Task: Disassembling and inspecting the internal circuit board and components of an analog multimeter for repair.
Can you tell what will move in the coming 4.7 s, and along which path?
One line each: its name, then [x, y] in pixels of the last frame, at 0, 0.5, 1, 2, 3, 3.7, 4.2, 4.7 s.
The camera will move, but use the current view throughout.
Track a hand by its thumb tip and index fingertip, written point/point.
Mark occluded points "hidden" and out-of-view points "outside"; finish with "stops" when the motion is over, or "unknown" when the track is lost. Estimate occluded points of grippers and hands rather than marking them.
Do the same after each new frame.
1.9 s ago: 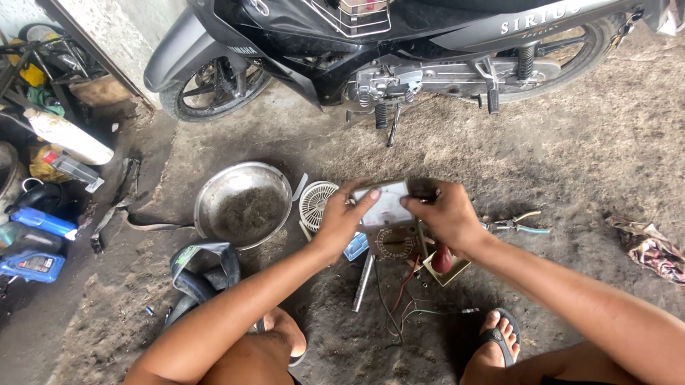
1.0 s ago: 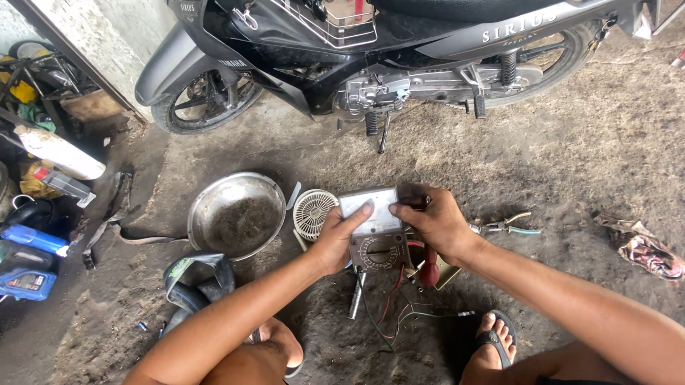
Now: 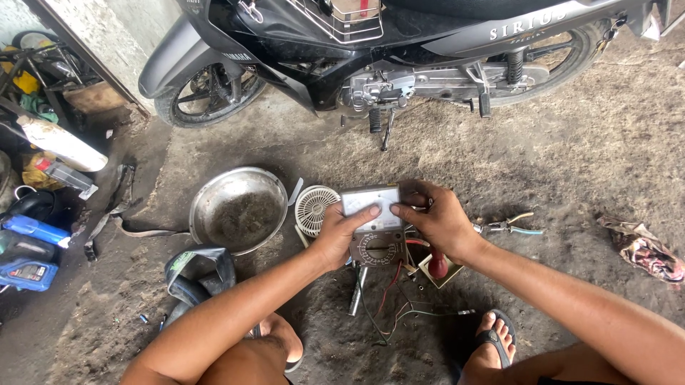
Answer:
analog multimeter: [374, 226] [373, 225] [378, 217] [388, 223] stops
red-handled screwdriver: [437, 258] [441, 258] [440, 253] [453, 203] stops
left hand: [381, 210]/[376, 204] [381, 211]/[377, 205] [389, 227]/[389, 207] [372, 232]/[378, 228] [374, 233]/[371, 228] stops
right hand: [393, 209]/[399, 192] [388, 217]/[397, 208] [390, 227]/[395, 203] [421, 242]/[422, 238] [422, 245]/[417, 235] [420, 245]/[416, 234] [418, 248]/[414, 236] [418, 242]/[414, 234]

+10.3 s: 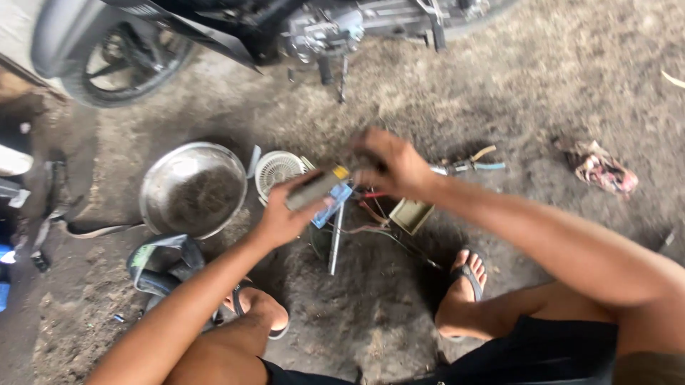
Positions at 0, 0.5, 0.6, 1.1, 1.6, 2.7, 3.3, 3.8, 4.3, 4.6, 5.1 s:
analog multimeter: [319, 187] [305, 182] [305, 179] [284, 167] [275, 167] [278, 165] stops
red-handled screwdriver: [470, 216] [487, 230] stops
multimeter test leads with probes: [385, 233] [385, 233] [385, 233] [385, 235] [380, 211] [393, 155] [395, 158] [389, 167] [387, 152] [390, 154] [394, 155]
left hand: [331, 206]/[322, 175] [326, 182]/[315, 157] [326, 178]/[314, 155] [303, 158]/[282, 147] [285, 153]/[271, 148] [286, 159]/[275, 155] stops
right hand: [352, 178]/[351, 150] [439, 232]/[442, 232] [437, 240]/[442, 234] [424, 260]/[423, 248] [401, 205]/[398, 202] [406, 130]/[402, 137] [414, 126]/[406, 128] [392, 132]/[401, 135] [404, 125]/[397, 126] [392, 132]/[399, 129] [397, 137]/[396, 124]

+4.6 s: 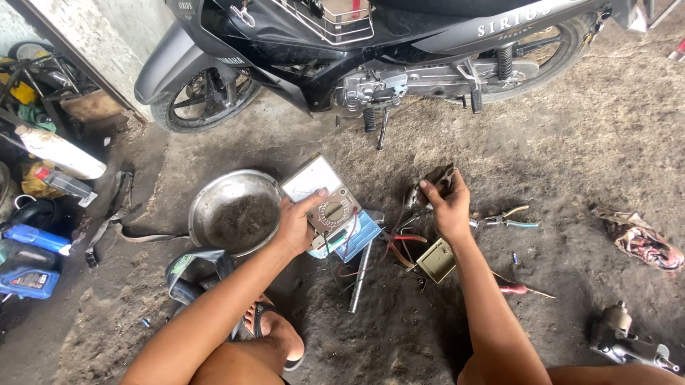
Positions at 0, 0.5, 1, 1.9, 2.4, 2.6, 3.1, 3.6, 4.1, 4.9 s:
analog multimeter: [321, 196] [321, 195] [320, 198] [338, 217] [353, 228] [354, 231] [352, 227] [363, 243] [353, 222] [348, 215]
multimeter test leads with probes: [420, 198] [422, 199] [426, 198] [411, 205] [395, 221] [395, 220] [396, 219] [402, 209] [417, 217] [408, 222]
left hand: [329, 195]/[321, 187] [330, 193]/[322, 186] [331, 196]/[320, 183] [347, 214]/[345, 195] [350, 231]/[354, 208] [354, 236]/[359, 211] [349, 233]/[355, 205] [363, 245]/[370, 218] [354, 223]/[356, 203] [354, 214]/[353, 197]
right hand: [424, 182]/[430, 180] [428, 187]/[428, 176] [436, 183]/[446, 164] [400, 189]/[412, 181] [383, 196]/[385, 196] [385, 195]/[389, 201] [388, 194]/[393, 207] [414, 181]/[404, 188] [414, 200]/[409, 188] [411, 193]/[414, 189]

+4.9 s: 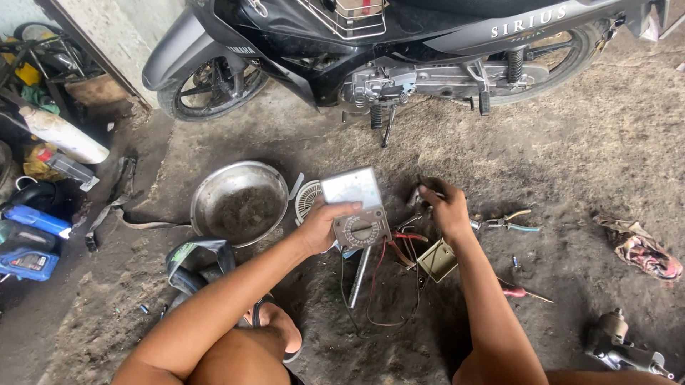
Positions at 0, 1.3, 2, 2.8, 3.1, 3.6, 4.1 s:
analog multimeter: [356, 209] [365, 207] [392, 202] [372, 196] stops
multimeter test leads with probes: [415, 219] [399, 275] stops
left hand: [363, 208]/[362, 192] [365, 174]/[368, 195] [384, 232]/[383, 202] [369, 228]/[368, 197] [368, 227]/[367, 196] [369, 227]/[368, 195] [364, 226]/[361, 189]
right hand: [419, 190]/[421, 187] [363, 217]/[363, 213] [436, 203]/[387, 195] [406, 203]/[408, 220] [399, 201]/[405, 222] [397, 196]/[405, 220] [389, 207]/[404, 227]

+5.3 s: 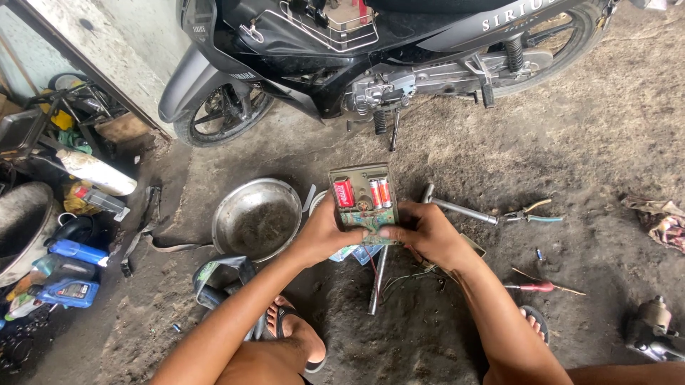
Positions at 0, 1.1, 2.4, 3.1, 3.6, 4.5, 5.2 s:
analog multimeter: [364, 204] [364, 201] [341, 217] [353, 222] stops
multimeter test leads with probes: [407, 278] [407, 278] [407, 278] [396, 319] [408, 309] [406, 351] [390, 354]
left hand: [363, 236]/[357, 199] [366, 232]/[356, 198] [323, 229]/[358, 186] [339, 234]/[371, 198] [341, 233]/[372, 201] [335, 232]/[362, 212] [331, 222]/[377, 208]
right hand: [379, 235]/[387, 233] [377, 239]/[392, 236] [467, 209]/[471, 209] [426, 299]/[434, 294] [446, 305]/[456, 312] [423, 305]/[434, 320] [425, 312]/[434, 306]

